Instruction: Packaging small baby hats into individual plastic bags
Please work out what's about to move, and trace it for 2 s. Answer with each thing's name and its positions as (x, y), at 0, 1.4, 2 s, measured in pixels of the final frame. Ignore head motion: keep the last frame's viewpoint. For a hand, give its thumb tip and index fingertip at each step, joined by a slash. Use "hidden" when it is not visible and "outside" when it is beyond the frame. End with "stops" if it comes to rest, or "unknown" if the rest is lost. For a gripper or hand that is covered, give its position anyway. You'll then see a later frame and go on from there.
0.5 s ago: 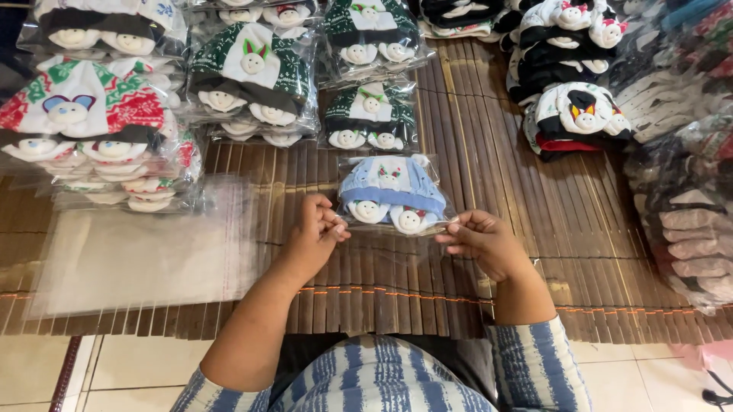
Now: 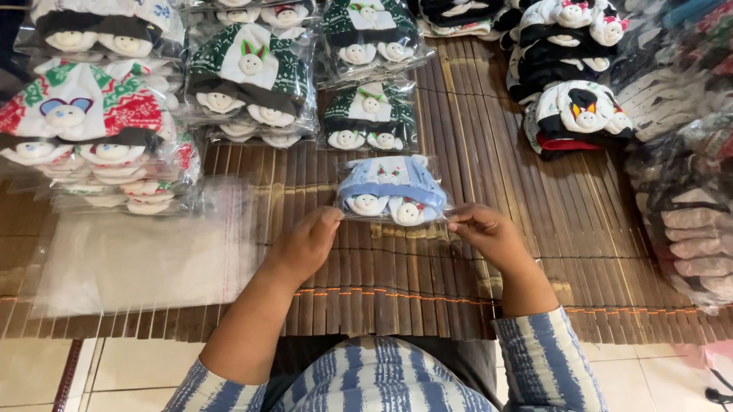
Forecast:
left hand: (340, 224)/(340, 210) (332, 242)/(351, 221) (380, 188)/(384, 161)
right hand: (450, 229)/(452, 221) (446, 246)/(447, 242) (409, 173)/(415, 147)

